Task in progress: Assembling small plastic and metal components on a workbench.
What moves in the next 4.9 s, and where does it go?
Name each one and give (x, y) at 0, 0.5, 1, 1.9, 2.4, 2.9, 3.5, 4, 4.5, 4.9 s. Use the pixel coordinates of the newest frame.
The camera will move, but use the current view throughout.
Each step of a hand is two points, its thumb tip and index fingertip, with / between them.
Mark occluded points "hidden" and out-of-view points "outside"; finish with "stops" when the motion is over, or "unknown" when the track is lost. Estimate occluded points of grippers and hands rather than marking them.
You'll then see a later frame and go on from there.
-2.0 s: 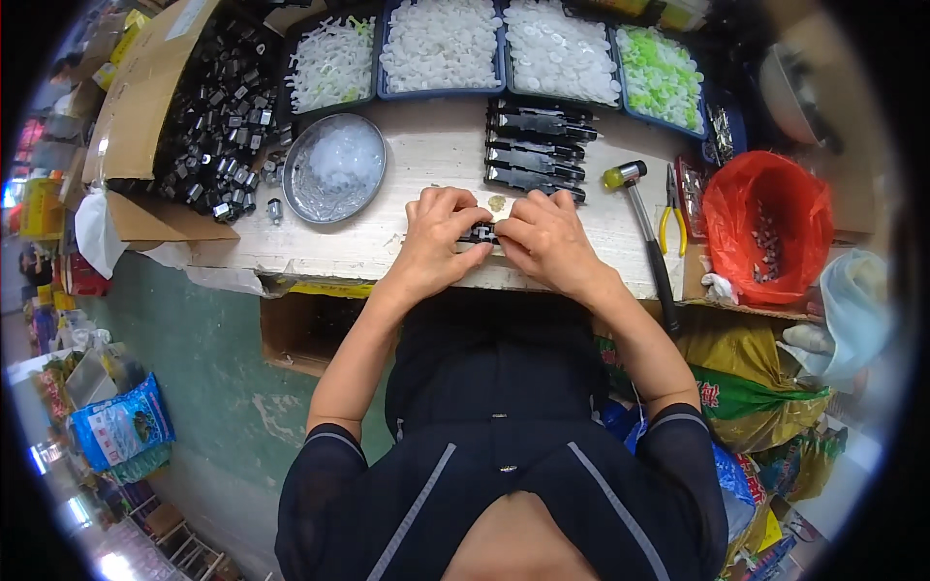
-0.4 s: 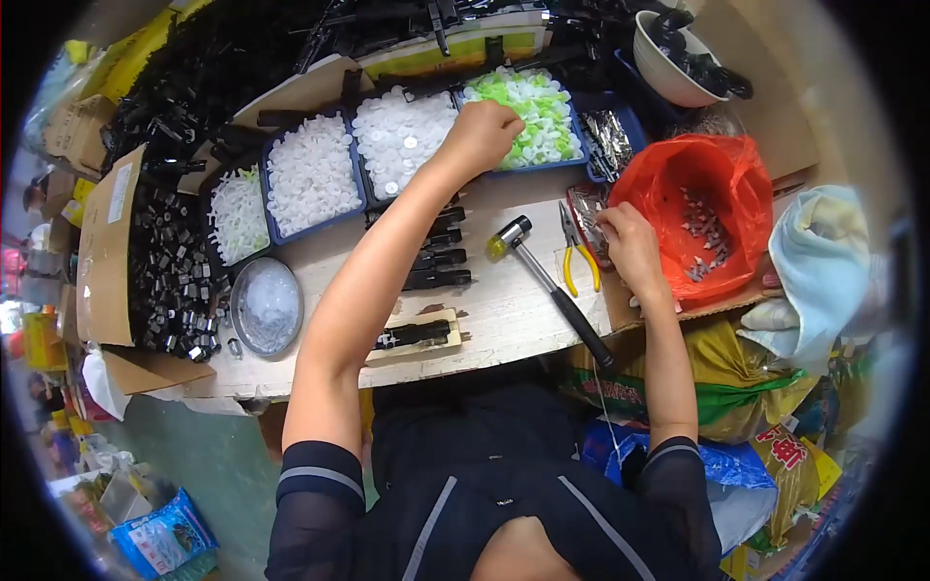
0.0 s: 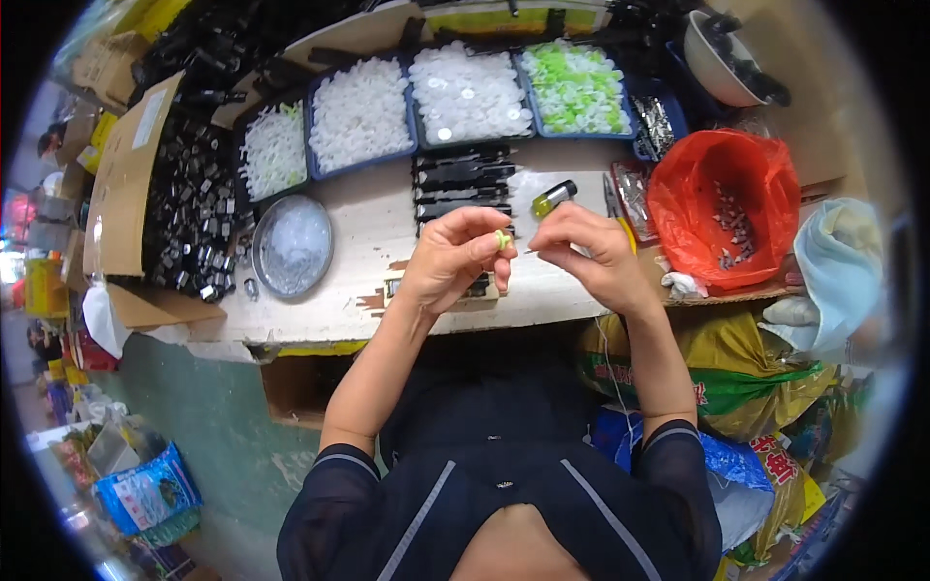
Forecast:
green plastic gear: (503, 240) (451, 284) (454, 279) (439, 282) stops
thin metal axle pin: (527, 253) (466, 278) (467, 274) (450, 282) hidden hidden hidden hidden hidden hidden
left hand: (490, 237)/(504, 220) (443, 280)/(456, 266) (450, 277)/(463, 261) (446, 284)/(445, 275) (433, 292)/(428, 283) (438, 293)/(433, 287) (443, 291)/(440, 276) (447, 294)/(446, 281) (312, 164)/(304, 151) (302, 151)/(295, 150)
right hand: (544, 254)/(541, 246) (480, 277)/(476, 270) (479, 269)/(473, 262) (462, 288)/(456, 276) (458, 285)/(458, 279) (452, 286)/(455, 281) (577, 224)/(577, 216) (712, 237)/(718, 228) (729, 247)/(725, 221) (725, 248)/(724, 248)

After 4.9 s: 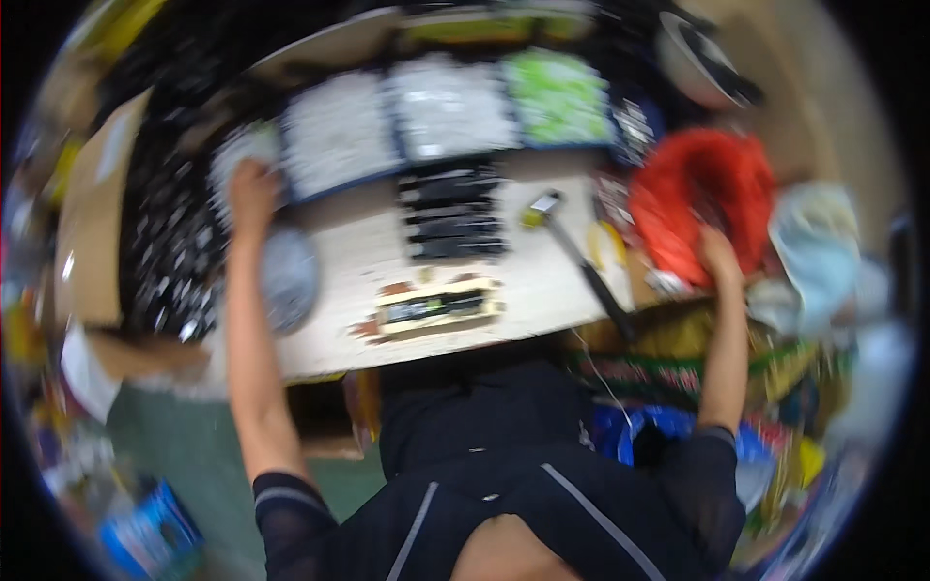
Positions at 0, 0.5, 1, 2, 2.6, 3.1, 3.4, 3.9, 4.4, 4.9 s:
white plastic plunger rod: hidden hidden hidden (285, 295) (348, 294) (390, 299) (420, 302) (447, 301) (439, 303) (439, 303)
small grey cylinder: hidden hidden hidden (419, 291) (392, 297) (416, 293) (438, 300) (471, 300) (460, 302) (457, 306)
left hand: (275, 171)/(268, 170) (232, 195)/(228, 187) (281, 313)/(277, 310) (287, 305)/(283, 296) (344, 299)/(338, 292) (385, 301)/(381, 293) (420, 313)/(422, 295) (436, 314)/(430, 289) (438, 314)/(432, 292) (440, 314)/(433, 312)
right hand: (703, 240)/(701, 240) (696, 237)/(694, 237) (693, 193)/(697, 189) (445, 292)/(438, 275) (424, 296)/(412, 280) (436, 296)/(427, 278) (461, 301)/(450, 283) (494, 304)/(488, 288) (484, 305)/(480, 291) (496, 301)/(480, 294)

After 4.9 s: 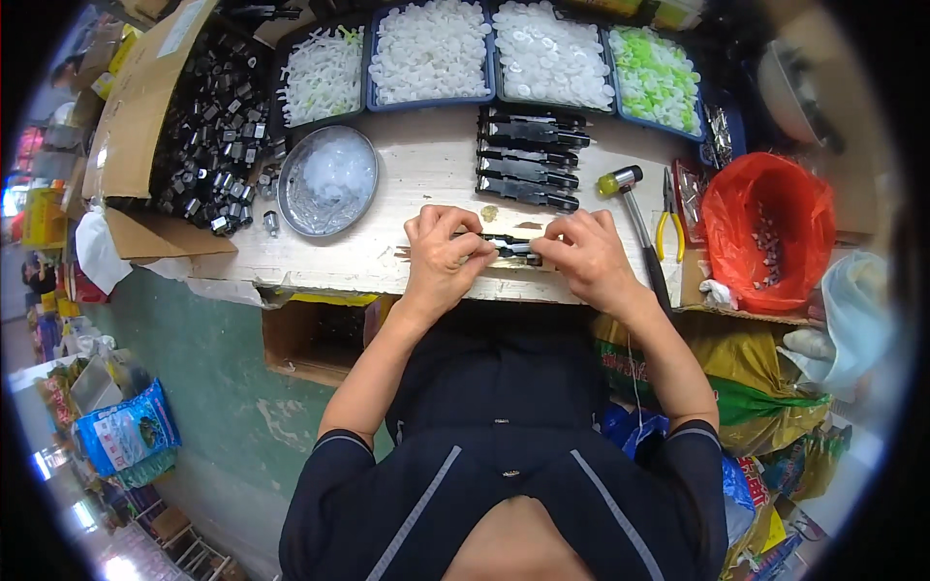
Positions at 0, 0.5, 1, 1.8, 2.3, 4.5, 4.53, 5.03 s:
yellow-faced mallet with black grip: (644, 237) (644, 237) (644, 237) (644, 237) (644, 237) (580, 280) (583, 273) (548, 242)
black plastic gearbox cover: hidden hidden (717, 113) (578, 193) (468, 241) (477, 250) stops
left hand: (492, 258)/(487, 253) (491, 255)/(485, 249) (484, 262)/(481, 255) (483, 255)/(479, 233) (453, 258)/(449, 220) (454, 243)/(480, 194) (455, 244)/(479, 193) (453, 264)/(424, 199)
right hand: (554, 258)/(541, 246) (556, 260)/(534, 249) (707, 124)/(709, 118) (587, 206)/(591, 183) (486, 255)/(486, 226) (531, 257)/(536, 245) (530, 256)/(534, 244) (474, 222)/(489, 219)

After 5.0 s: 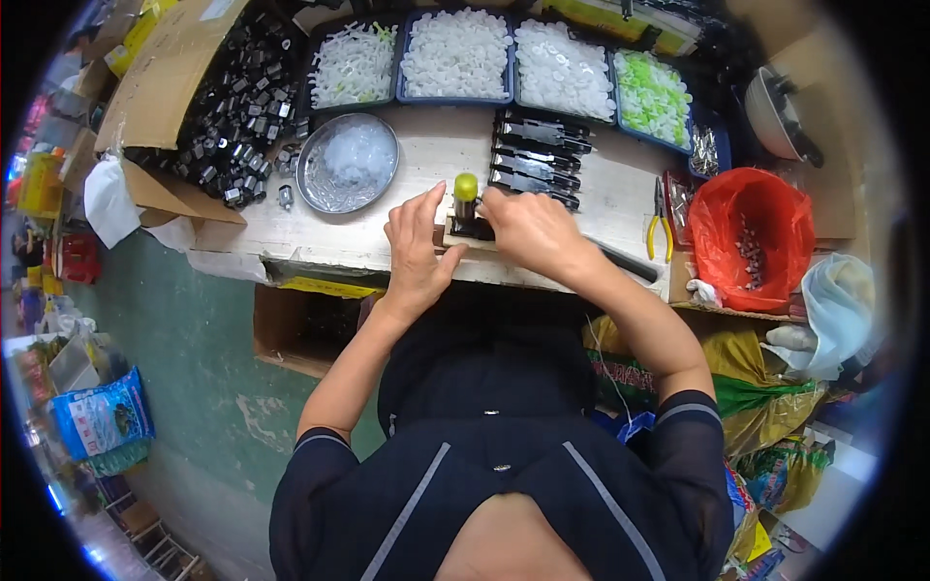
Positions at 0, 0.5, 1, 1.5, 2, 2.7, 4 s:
yellow-faced mallet with black grip: (552, 228) (632, 233) (636, 243) stops
black plastic gearbox housing: (481, 231) (521, 219) (536, 193) stops
black plastic gearbox cover: (481, 227) (522, 210) (537, 188) stops
black plastic gearbox housing: hidden hidden hidden hidden (642, 36) (503, 235) (499, 237)
black plastic gearbox cover: hidden hidden hidden hidden (641, 31) (593, 63) (593, 63)
left hand: (460, 250)/(441, 183) (488, 230)/(505, 198) (518, 168)/(533, 159) (382, 180)/(380, 170) (332, 209)/(330, 202) (472, 261)/(481, 217) (290, 205)/(280, 197)
right hand: (485, 209)/(498, 208) (630, 223)/(632, 202) (606, 85)/(601, 73) outside (647, 47)/(643, 44) (521, 256)/(521, 212) (479, 268)/(471, 231)

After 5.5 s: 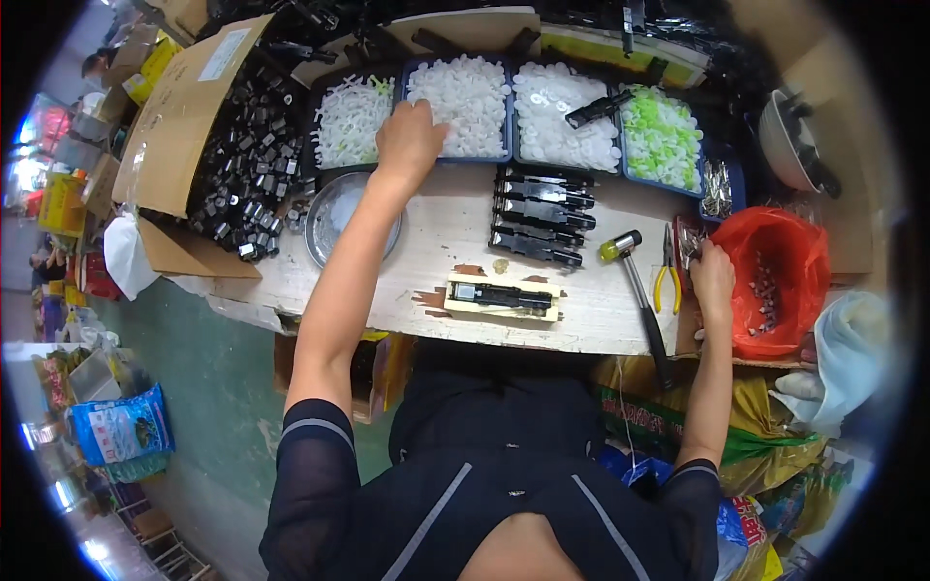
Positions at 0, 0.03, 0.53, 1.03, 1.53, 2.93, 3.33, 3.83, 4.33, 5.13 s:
small white plastic gear: hidden hidden (443, 112) (503, 291) (499, 298) (498, 285) (492, 286) (484, 287) stops
thin metal axle pin: hidden hidden hidden (519, 281) (507, 291) (499, 284) hidden hidden hidden hidden
left hand: (441, 126)/(424, 114) (441, 125)/(424, 114) (442, 120)/(445, 119) (490, 289)/(505, 278) (491, 305)/(503, 284) (499, 295)/(501, 272) (477, 276)/(477, 261) (475, 286)/(480, 271) (479, 291)/(479, 272) (478, 293)/(479, 274)
right hand: (702, 258)/(704, 251) (701, 257)/(703, 251) (705, 252)/(701, 244) (531, 281)/(526, 272) (514, 287)/(509, 280) (507, 288)/(510, 282) (502, 288)/(505, 285) (498, 288)/(500, 285) stops

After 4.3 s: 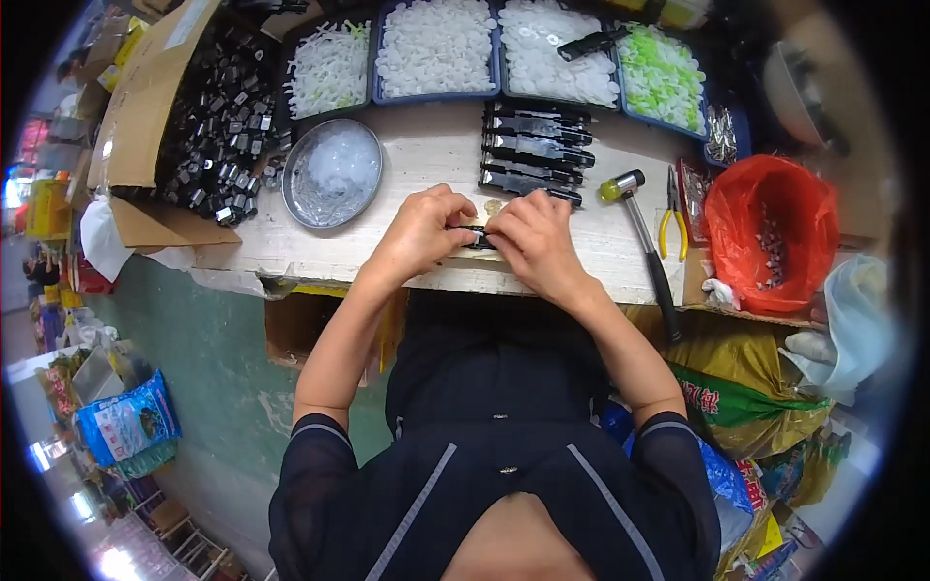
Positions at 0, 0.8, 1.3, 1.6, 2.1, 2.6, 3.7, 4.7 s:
left hand: (471, 237)/(470, 218) (470, 240)/(469, 220) (468, 242)/(473, 219) (469, 243)/(473, 220) (472, 241)/(472, 217) (468, 242)/(472, 219) (542, 88)/(530, 75) (539, 164)/(541, 156)
right hand: (494, 237)/(493, 228) (487, 237)/(489, 230) (492, 234)/(495, 229) (492, 234)/(494, 229) (495, 235)/(498, 229) (491, 238)/(495, 234) (704, 209)/(704, 198) (642, 199)/(636, 192)

